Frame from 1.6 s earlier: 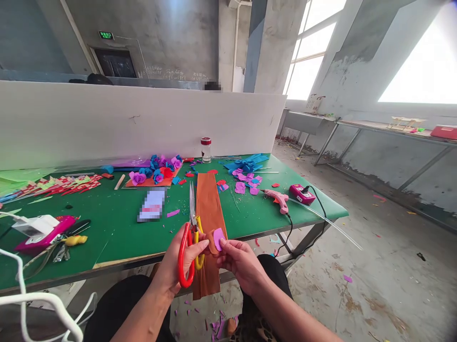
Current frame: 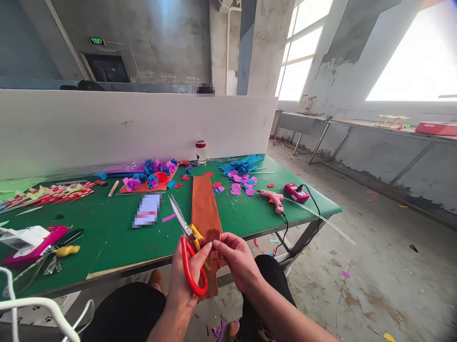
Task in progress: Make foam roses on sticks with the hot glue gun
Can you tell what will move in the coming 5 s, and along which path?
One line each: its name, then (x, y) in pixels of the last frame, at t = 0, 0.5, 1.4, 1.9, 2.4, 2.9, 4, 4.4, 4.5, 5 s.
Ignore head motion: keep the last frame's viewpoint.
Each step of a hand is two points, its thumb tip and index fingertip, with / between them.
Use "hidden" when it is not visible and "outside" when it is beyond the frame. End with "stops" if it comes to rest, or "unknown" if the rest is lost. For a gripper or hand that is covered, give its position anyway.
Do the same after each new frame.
red and yellow scissors: (191, 242) (182, 239) (217, 267) (224, 265) (223, 266) (201, 271) (173, 215) (181, 204) (183, 205) (183, 208)
small brown foam piece: (212, 237) (214, 252) (236, 232) (237, 237) (237, 237) (231, 243) (238, 216) (227, 199) stops
left hand: (212, 241)/(201, 240) (204, 240)/(195, 238) (215, 286)/(214, 279) (218, 298)/(221, 273) (221, 300)/(221, 274) (202, 281)/(204, 284) (185, 213)/(180, 221) (185, 203)/(183, 204) (187, 204)/(184, 205) (187, 206)/(185, 208)
right hand: (215, 242)/(218, 243) (215, 253)/(222, 254) (237, 228)/(238, 232) (239, 230)/(240, 235) (240, 231)/(241, 234) (233, 241)/(234, 242) (234, 215)/(234, 218) (228, 189)/(229, 190) (232, 182)/(229, 183) (229, 176)/(223, 174)

